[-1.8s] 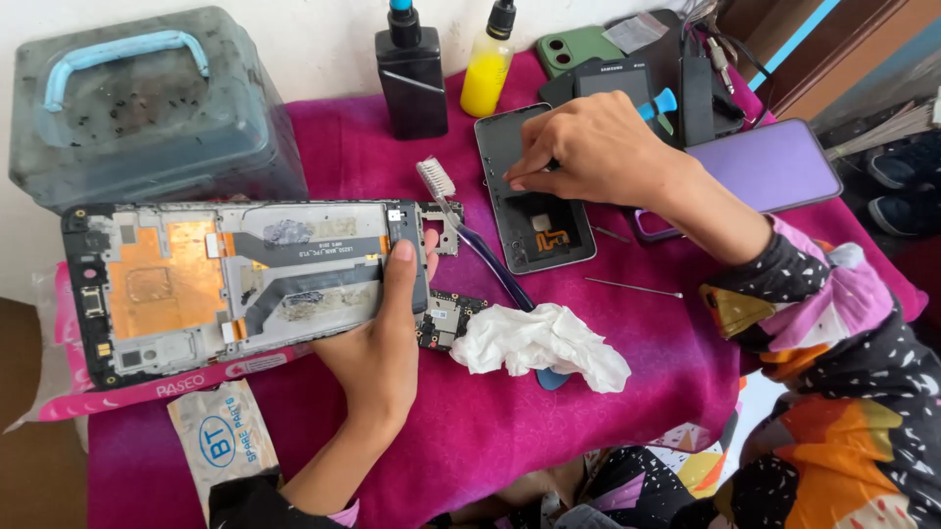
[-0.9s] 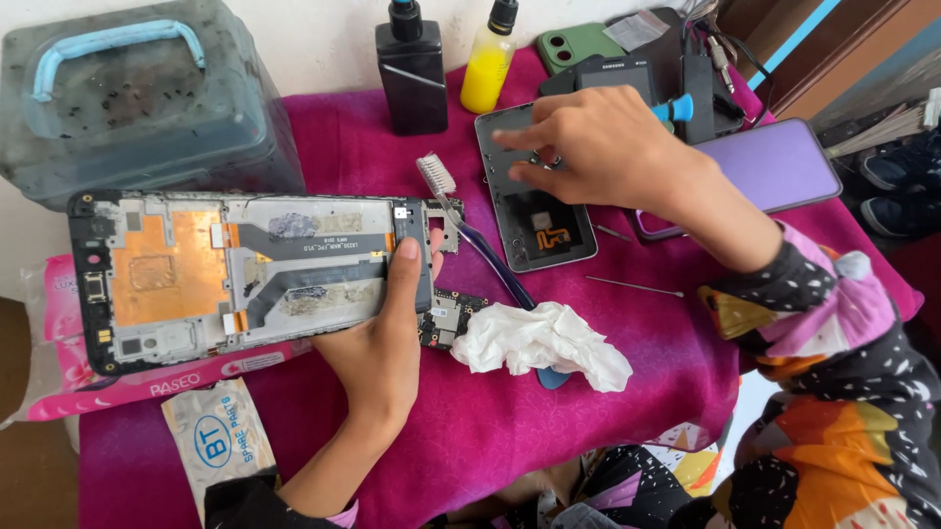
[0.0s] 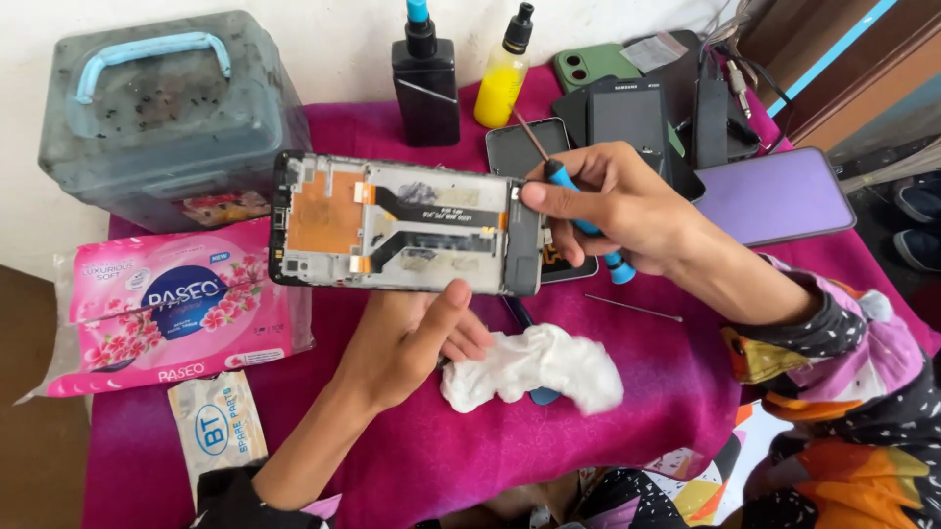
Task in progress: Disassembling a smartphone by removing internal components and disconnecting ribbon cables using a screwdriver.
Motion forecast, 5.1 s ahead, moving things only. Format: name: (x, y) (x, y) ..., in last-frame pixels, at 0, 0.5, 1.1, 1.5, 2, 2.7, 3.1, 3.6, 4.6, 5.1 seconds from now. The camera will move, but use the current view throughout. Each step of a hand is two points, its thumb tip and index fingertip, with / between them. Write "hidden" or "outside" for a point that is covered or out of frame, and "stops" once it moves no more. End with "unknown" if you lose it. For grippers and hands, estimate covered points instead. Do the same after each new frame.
opened smartphone chassis with ribbon cables: (406, 225) (417, 365) (382, 347) (367, 347) (366, 346) (385, 338) (384, 338) (385, 338) (376, 344) (377, 345)
blue and black precision screwdriver: (570, 191) (501, 210) (549, 186) (558, 241) (542, 253) (592, 240) (581, 255) (578, 269) (551, 279) (543, 282)
left hand: (467, 279)/(487, 344) (342, 228)/(439, 216) (410, 247)/(344, 281) (396, 246)/(334, 282) (396, 247)/(331, 283) (404, 267)/(351, 302) (405, 265)/(363, 302) (409, 265)/(365, 302) (413, 257)/(355, 294) (412, 255)/(354, 292)
right hand: (520, 195)/(521, 218) (451, 244)/(477, 264) (556, 199)/(512, 212) (567, 250)/(533, 223) (550, 280)/(519, 240) (595, 266)/(573, 224) (589, 278)/(564, 243) (588, 288)/(562, 257) (562, 301)/(539, 265) (558, 301)/(540, 270)

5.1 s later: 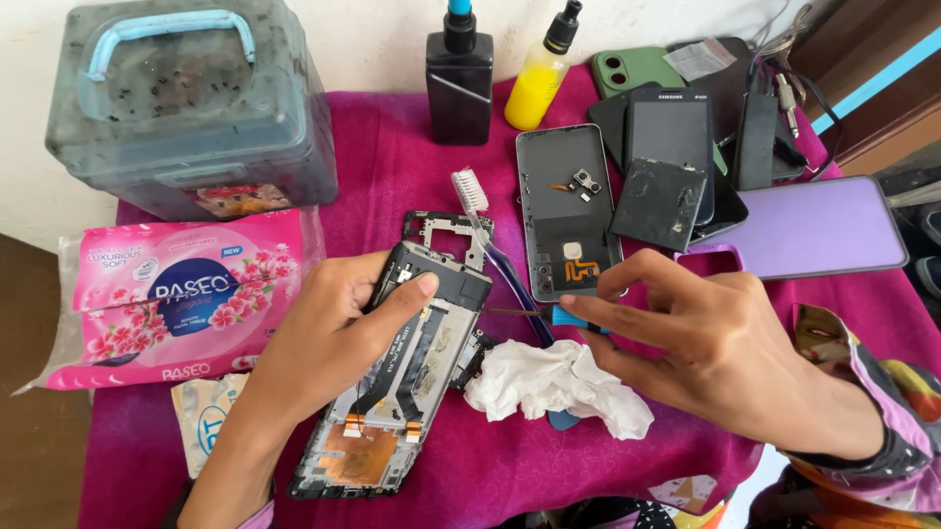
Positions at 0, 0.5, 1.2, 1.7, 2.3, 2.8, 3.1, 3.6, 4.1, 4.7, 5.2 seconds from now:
opened smartphone chassis with ribbon cables: (391, 373) (383, 374) (398, 400) (401, 398) (408, 391) stops
blue and black precision screwdriver: (573, 316) (550, 316) (547, 314) (529, 329) (526, 321) (565, 318) (540, 309) (541, 310) (544, 323) (547, 317) (553, 313)
left hand: (434, 277)/(371, 314) (416, 265)/(352, 308) (422, 277)/(377, 332) (420, 278)/(357, 331) (427, 274)/(375, 328) (426, 276)/(366, 327) (425, 273)/(365, 324) (422, 274)/(365, 322) (425, 274)/(368, 324) (427, 274)/(375, 327) (427, 276)/(376, 331)
right hand: (588, 338)/(571, 304) (546, 341)/(560, 248) (542, 324)/(619, 343) (570, 311)/(596, 345) (540, 318)/(583, 302) (623, 298)/(548, 295) (590, 297)/(614, 313) (607, 308)/(632, 331) (617, 290)/(636, 346) (617, 288)/(604, 305) (545, 371)/(563, 249)

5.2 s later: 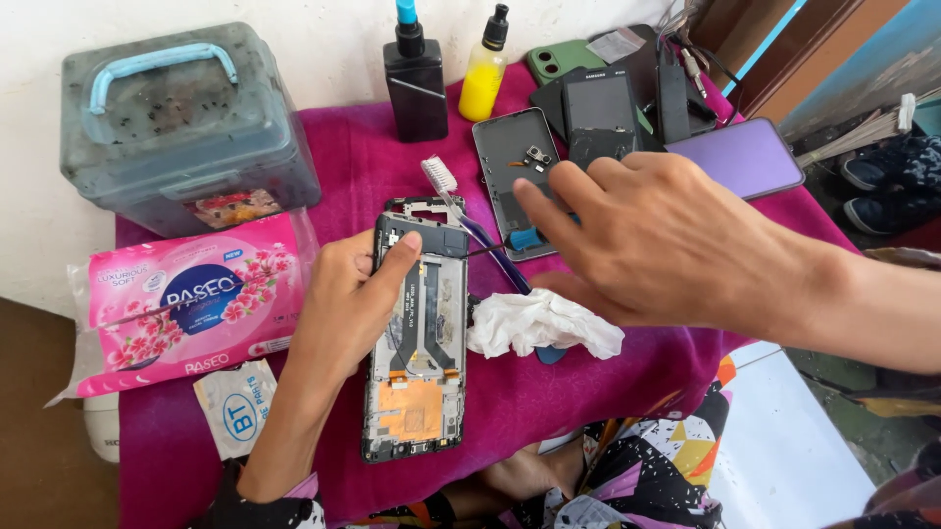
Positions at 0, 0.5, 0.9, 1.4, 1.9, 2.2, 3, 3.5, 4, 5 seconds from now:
blue and black precision screwdriver: (526, 238) (532, 243) (545, 218) (542, 229) (542, 229) (538, 233) (534, 256) stops
right hand: (527, 286)/(525, 185) (528, 283)/(565, 231) (542, 241)/(558, 200) (554, 236)/(557, 205) (554, 238)/(556, 208) (545, 247)/(546, 205) (596, 244)/(545, 236) (587, 238)/(563, 227) (560, 258)/(607, 263) (610, 217)/(580, 244)

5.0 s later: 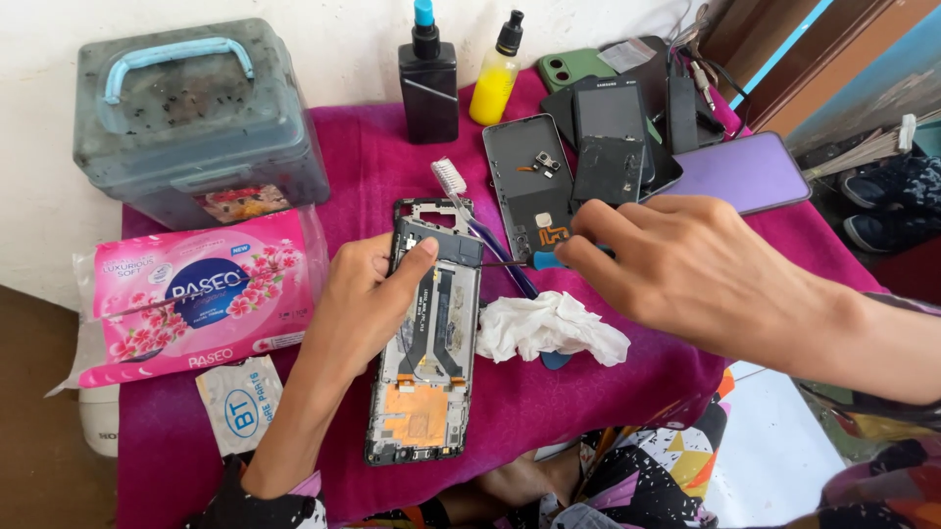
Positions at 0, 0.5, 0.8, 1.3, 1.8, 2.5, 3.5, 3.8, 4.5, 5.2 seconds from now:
blue and black precision screwdriver: (550, 259) (553, 257) (548, 254) (563, 249) (537, 256) (516, 272) (539, 293) (546, 276) (530, 282) (544, 275)
left hand: (434, 239)/(384, 281) (435, 242)/(387, 283) (436, 240)/(389, 286) (437, 240)/(388, 285) (433, 243)/(404, 300) (433, 244)/(402, 299) (443, 260)/(411, 299) (441, 255)/(410, 297) stops
right hand: (624, 226)/(594, 252) (630, 225)/(591, 247) (595, 243)/(556, 225) (628, 227)/(577, 226) (495, 278)/(490, 232) (490, 260)/(497, 260) (492, 264)/(495, 266) (497, 265)/(497, 264) (496, 255)/(493, 261) (498, 279)/(499, 270)

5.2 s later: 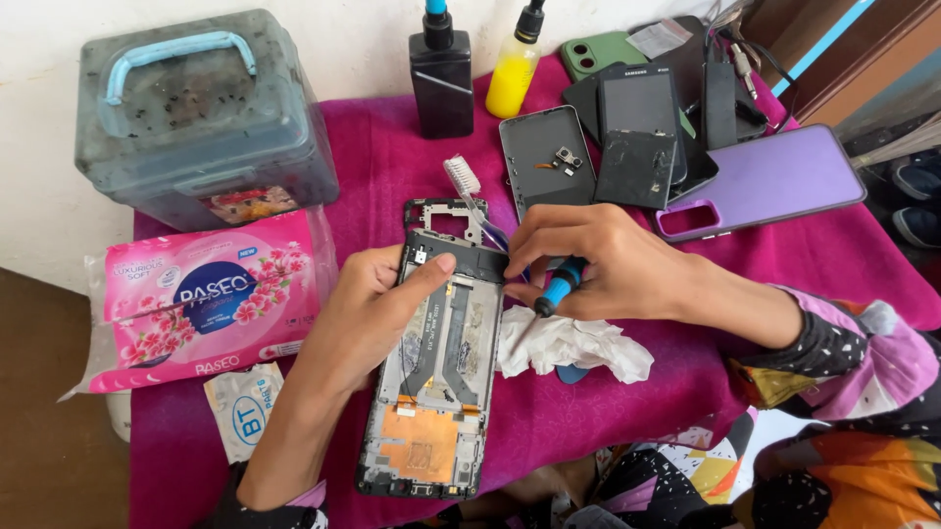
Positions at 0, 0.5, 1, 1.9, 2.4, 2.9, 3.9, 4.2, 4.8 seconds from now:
opened smartphone chassis with ribbon cables: (434, 361) (433, 363) (424, 385) (425, 383) (427, 380) (428, 384) (428, 380) (427, 380) (420, 360)
blue and black precision screwdriver: (557, 288) (533, 289) (555, 309) (571, 310) (543, 328) (537, 344) (544, 191) (560, 168) (540, 235)
left hand: (447, 260)/(416, 307) (451, 266)/(414, 312) (449, 278)/(431, 308) (446, 279)/(438, 308) (450, 276)/(427, 315) (453, 279)/(432, 317) (459, 297)/(453, 313) (475, 304)/(469, 315) (370, 237)/(421, 203)
right hand: (508, 291)/(509, 281) (508, 285)/(518, 277) (510, 301)/(522, 296) (522, 305)/(517, 298) (509, 302)/(511, 302) (508, 322)/(519, 308) (549, 198)/(541, 182) (537, 180)/(532, 180) (510, 266)/(517, 275)

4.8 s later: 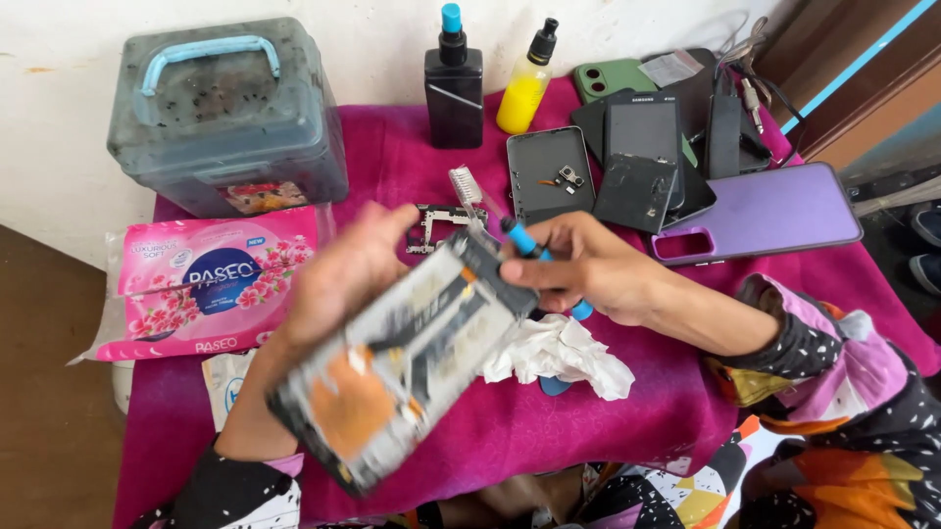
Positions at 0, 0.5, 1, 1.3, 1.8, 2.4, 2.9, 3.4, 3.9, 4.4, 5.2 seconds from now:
opened smartphone chassis with ribbon cables: (404, 360) (433, 184) (404, 181) (431, 204) (437, 206) (441, 210) (427, 200) stops
blue and black precision screwdriver: (529, 250) (559, 233) (560, 239) (580, 209) (574, 242) (552, 228) (571, 224) (602, 266) (536, 304) (529, 311) (526, 319)
left hand: (367, 239)/(421, 211) (477, 284)/(420, 218) (457, 287)/(387, 173) (458, 286)/(416, 188) (464, 287)/(416, 189) (468, 287)/(432, 203) (458, 276)/(412, 187) (453, 270)/(408, 193) (455, 272)/(413, 193) (456, 275)/(415, 192) (451, 269)/(429, 220)
right hand: (498, 277)/(505, 286) (502, 264)/(518, 261) (514, 277)/(526, 267) (533, 235)/(519, 212) (515, 245)/(519, 244) (507, 235)/(528, 252) (525, 231)/(541, 241) (518, 287)/(560, 198) (501, 290)/(486, 266) (503, 286)/(487, 270) (503, 287)/(492, 277)

